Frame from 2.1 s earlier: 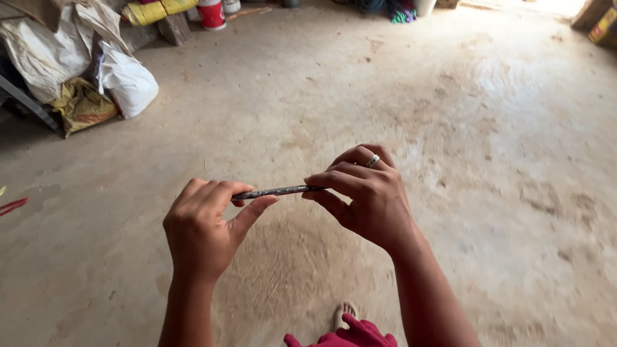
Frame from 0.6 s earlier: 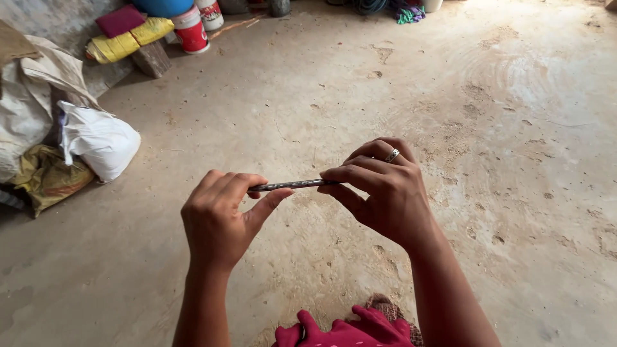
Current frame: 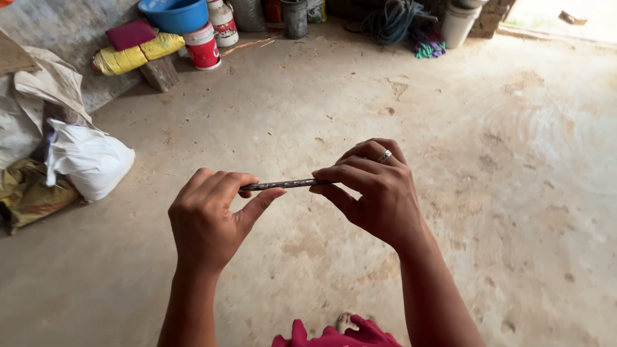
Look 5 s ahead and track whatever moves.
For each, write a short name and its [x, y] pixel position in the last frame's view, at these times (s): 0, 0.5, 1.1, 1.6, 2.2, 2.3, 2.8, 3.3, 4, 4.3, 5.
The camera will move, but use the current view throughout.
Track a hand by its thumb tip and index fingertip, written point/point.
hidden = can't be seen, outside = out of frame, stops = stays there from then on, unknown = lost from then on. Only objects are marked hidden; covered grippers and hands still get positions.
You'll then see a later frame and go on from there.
thin dark metal rod: [286, 184] [285, 128] [223, 61] [209, 45] outside outside outside outside outside outside outside
left hand: [279, 192]/[250, 188] [278, 136]/[259, 132] [220, 69]/[202, 61] [207, 52]/[186, 35] outside outside outside outside outside outside outside
right hand: [312, 188]/[319, 176] [305, 129]/[309, 118] [242, 62]/[245, 54] [226, 48]/[228, 40] outside outside outside outside outside outside outside

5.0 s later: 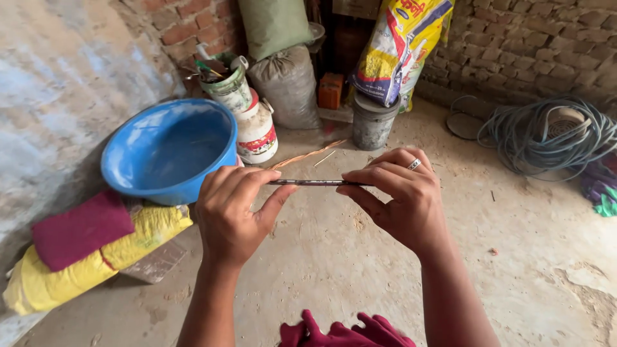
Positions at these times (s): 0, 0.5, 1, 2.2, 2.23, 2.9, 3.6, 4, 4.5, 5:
thin dark metal rod: [311, 182] [322, 100] [313, 49] [205, 10] [202, 11] [192, 41] [208, 77] [209, 86] hidden hidden
left hand: [294, 187]/[274, 175] [308, 108]/[295, 97] [301, 56]/[289, 47] [199, 13]/[189, 7] [198, 14]/[188, 8] [190, 43]/[183, 42] [200, 73]/[202, 68] [203, 82]/[204, 76] [205, 75]/[203, 70] [198, 33]/[195, 33]
right hand: [339, 191]/[348, 177] [344, 106]/[351, 93] [332, 51]/[334, 38] [220, 12]/[217, 5] [217, 12]/[215, 6] [204, 41]/[200, 39] [218, 82]/[215, 82] [214, 93]/[208, 93] [215, 78]/[206, 77] [201, 27]/[198, 26]

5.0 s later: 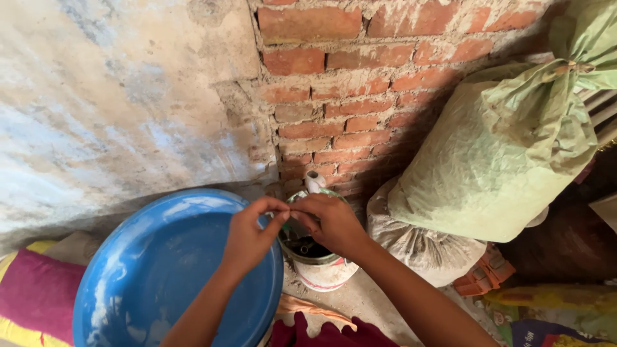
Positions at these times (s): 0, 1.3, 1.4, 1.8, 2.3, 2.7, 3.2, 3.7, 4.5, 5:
left hand: [286, 215]/[283, 209] outside outside outside unknown
right hand: [296, 216]/[293, 209] outside outside outside outside unknown

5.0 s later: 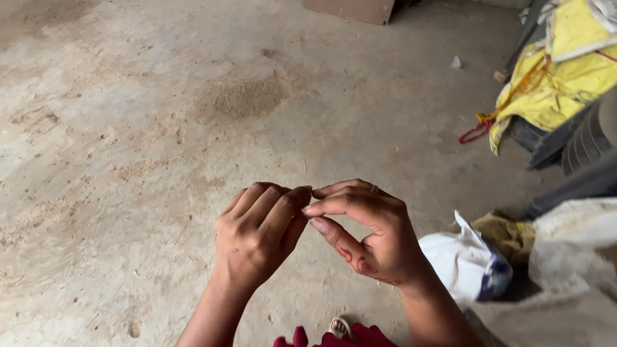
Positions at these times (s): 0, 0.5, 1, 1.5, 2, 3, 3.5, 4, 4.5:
left hand: [303, 206]/[304, 189] [283, 135]/[276, 114] [212, 55]/[209, 43] [213, 19]/[208, 13] outside outside outside outside outside
right hand: [315, 222]/[314, 210] [287, 136]/[285, 131] [222, 51]/[221, 48] [220, 16]/[220, 10] outside outside outside outside outside

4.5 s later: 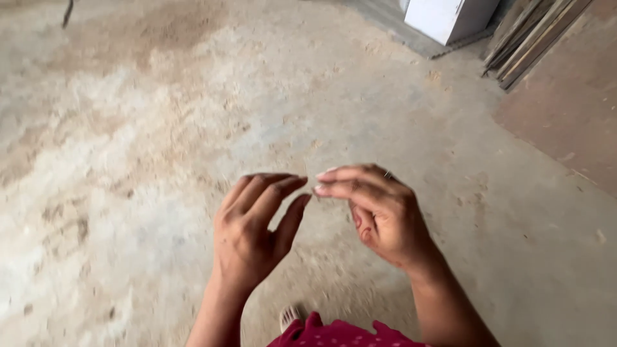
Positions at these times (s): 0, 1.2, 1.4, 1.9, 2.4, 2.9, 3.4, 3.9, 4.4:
left hand: [301, 192]/[297, 176] [315, 4]/outside outside outside outside outside outside outside outside
right hand: [360, 200]/[323, 190] [339, 19]/[324, 4] [340, 10]/outside outside outside outside outside outside outside

